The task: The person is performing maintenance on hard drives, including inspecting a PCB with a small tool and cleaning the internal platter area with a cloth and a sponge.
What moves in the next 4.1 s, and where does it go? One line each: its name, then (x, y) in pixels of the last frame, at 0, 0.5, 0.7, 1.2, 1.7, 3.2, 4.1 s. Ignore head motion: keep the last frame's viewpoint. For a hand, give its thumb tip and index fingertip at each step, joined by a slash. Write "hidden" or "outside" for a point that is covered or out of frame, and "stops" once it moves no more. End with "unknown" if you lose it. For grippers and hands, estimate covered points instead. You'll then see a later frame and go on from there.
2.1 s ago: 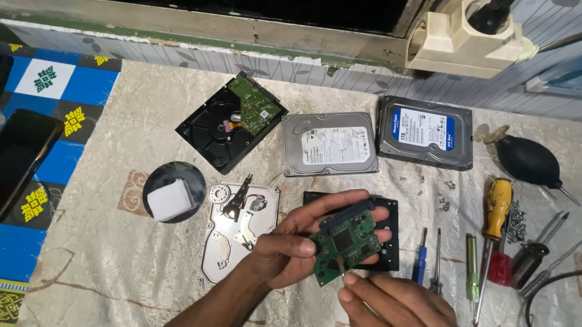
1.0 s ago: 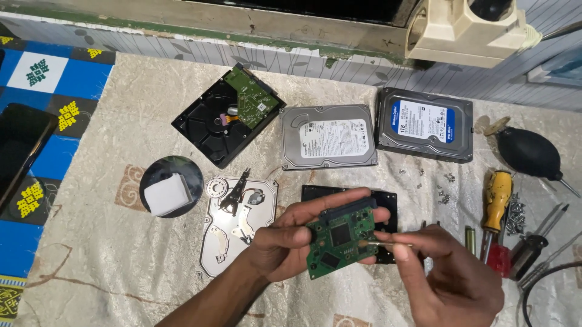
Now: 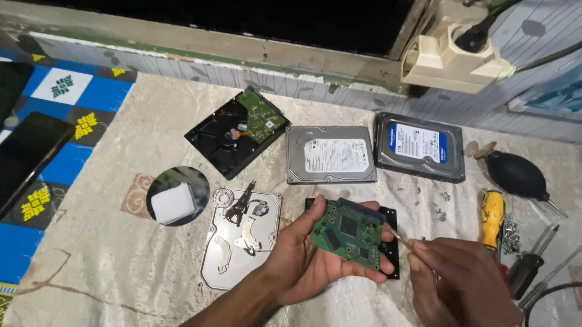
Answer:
green hard drive circuit board: (349, 233) (360, 260) (357, 257) (355, 257) (357, 256) (355, 234) (361, 244)
small thin cleaning brush: (401, 240) (383, 246) (396, 250) (395, 252) (396, 259) (383, 238) (355, 266)
left hand: (325, 195)/(380, 210) (342, 216)/(404, 242) (339, 215)/(399, 239) (340, 221)/(398, 236) (339, 226)/(394, 229) (329, 212)/(374, 212) (334, 221)/(378, 224)
right hand: (409, 261)/(412, 248) (397, 269)/(397, 248) (408, 262)/(410, 253) (413, 275)/(410, 253) (412, 275)/(412, 274) (395, 242)/(399, 235) (373, 287)/(364, 276)

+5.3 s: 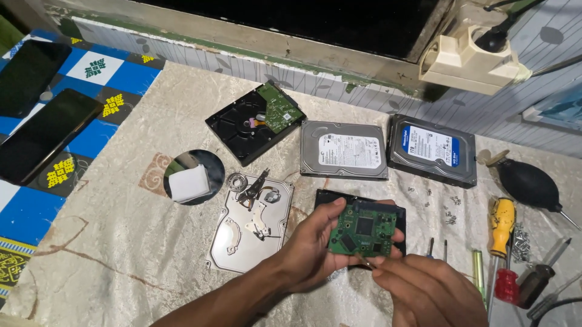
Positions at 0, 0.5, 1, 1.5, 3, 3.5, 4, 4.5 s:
green hard drive circuit board: (363, 229) (363, 228) (363, 231) (368, 235) (376, 247) stops
small thin cleaning brush: (368, 263) (370, 258) (369, 261) (366, 252) (376, 248) stops
left hand: (346, 199)/(389, 211) (345, 199)/(389, 205) (346, 202)/(389, 209) (350, 207)/(387, 220) (362, 221)/(404, 223) (360, 217)/(402, 220) stops
right hand: (409, 273)/(374, 272) (409, 288)/(379, 270) (396, 281)/(374, 269) (381, 263)/(375, 259) (385, 251)/(390, 251) (393, 246)/(392, 250) stops

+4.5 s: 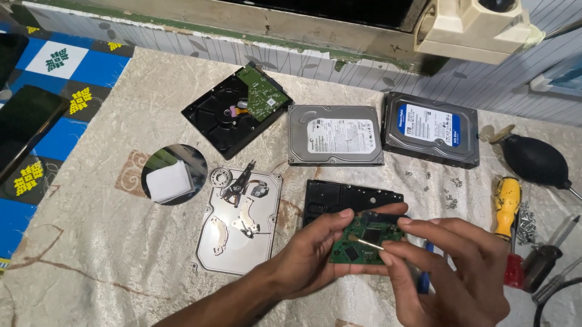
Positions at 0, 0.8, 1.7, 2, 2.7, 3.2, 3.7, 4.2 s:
green hard drive circuit board: (367, 238) (366, 234) (363, 228) (362, 226) (355, 217) (360, 225) (356, 222) (345, 212)
small thin cleaning brush: (371, 244) (361, 249) (348, 260) (347, 253) (388, 235) (382, 246) (389, 238) (388, 240)
left hand: (351, 211)/(398, 208) (347, 212)/(397, 204) (341, 203)/(394, 199) (341, 207)/(389, 196) (331, 189)/(384, 189) (339, 197)/(388, 196) (330, 183)/(386, 192) (316, 175)/(372, 177)
right hand: (384, 244)/(391, 243) (374, 247)/(381, 248) (363, 260)/(365, 259) (360, 255)/(362, 253) (400, 248)/(398, 240) (380, 257)/(382, 253) (399, 250)/(394, 241) (394, 263)/(393, 244)

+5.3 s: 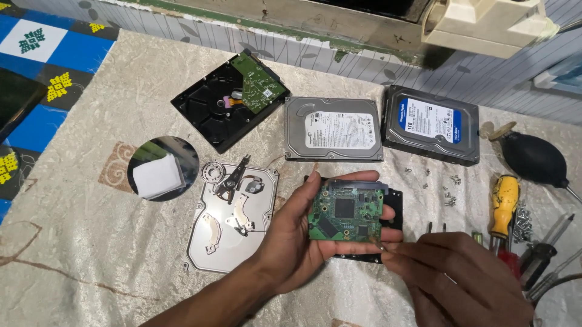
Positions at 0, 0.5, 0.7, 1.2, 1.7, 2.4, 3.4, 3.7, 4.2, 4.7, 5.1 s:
green hard drive circuit board: (346, 211) (353, 221) (356, 222) (357, 224) (356, 221) (357, 229) (361, 239) (358, 236) (358, 233) (364, 234) (367, 245)
small thin cleaning brush: (381, 247) (400, 229) (392, 235) (399, 226) (392, 218) (397, 221) (388, 228) (396, 227) (392, 226) stops
left hand: (316, 170)/(376, 178) (330, 181)/(387, 192) (333, 184)/(389, 194) (333, 184)/(391, 193) (332, 182)/(389, 191) (335, 190)/(393, 197) (347, 201)/(400, 210) (343, 198)/(399, 209) (343, 195)/(397, 203) (348, 199)/(399, 198) (358, 211)/(407, 210)
right hand: (395, 275)/(380, 255) (424, 241)/(410, 228) (416, 244)/(403, 239) (422, 234)/(412, 226) (414, 254)/(398, 229) (416, 252)/(410, 231) (409, 268)/(402, 243) (416, 248)/(409, 235) (409, 261)/(402, 237) (411, 264)/(407, 238) (407, 259)/(408, 240)

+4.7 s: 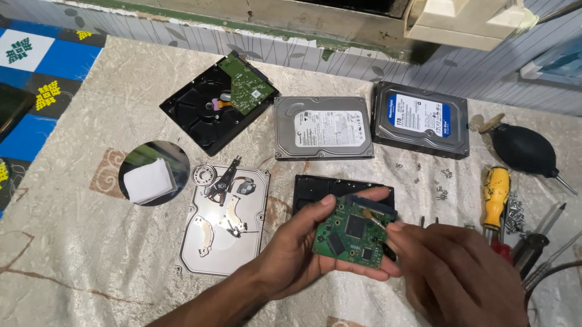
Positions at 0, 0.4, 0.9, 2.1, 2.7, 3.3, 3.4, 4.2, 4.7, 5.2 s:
green hard drive circuit board: (354, 231) (357, 242) (352, 236) (365, 236) (354, 229) (353, 227) (354, 227) (351, 225) (350, 223) (361, 228)
small thin cleaning brush: (378, 223) (379, 225) (382, 220) (399, 233) (403, 226) (392, 220) (391, 226) (390, 236) (389, 229) (385, 234)
left hand: (335, 197)/(388, 194) (346, 209)/(396, 205) (338, 202)/(390, 199) (369, 270)/(372, 189) (361, 255)/(366, 186) (356, 256)/(364, 185) (357, 257)/(365, 186) (358, 253)/(361, 181) (355, 249)/(361, 181) (373, 256)/(361, 180)
right hand: (400, 259)/(395, 233) (395, 254)/(397, 236) (407, 230)/(400, 222) (415, 254)/(419, 241) (420, 252)/(423, 233) (419, 244)/(411, 228) (416, 250)/(405, 235) (412, 241)/(406, 241) (409, 236)/(401, 236) (396, 236)/(390, 232)

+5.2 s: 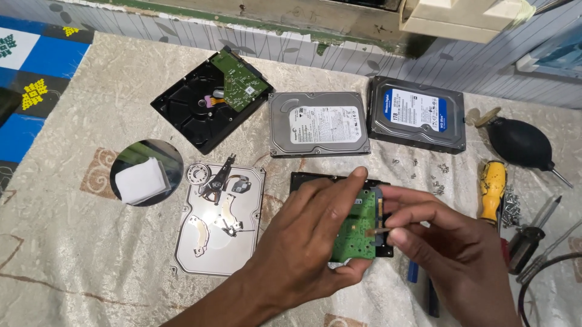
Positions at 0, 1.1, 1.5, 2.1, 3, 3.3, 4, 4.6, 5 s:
green hard drive circuit board: (358, 225) (371, 222) (365, 214) stops
small thin cleaning brush: (383, 231) (391, 211) (384, 233) (384, 231) (396, 232) (401, 226) (387, 227) (391, 233) (397, 232)
left hand: (370, 253)/(358, 176) (371, 263)/(356, 184) (360, 254)/(351, 178) (361, 251)/(350, 178) (363, 251)/(348, 174) stops
right hand: (394, 232)/(388, 229) (400, 218)/(394, 209) (402, 234)/(394, 228) (398, 232)/(397, 225) (406, 230)/(404, 228) (410, 225)/(407, 222) (399, 226)/(400, 228) (404, 229)/(399, 234) (409, 228)/(408, 232)

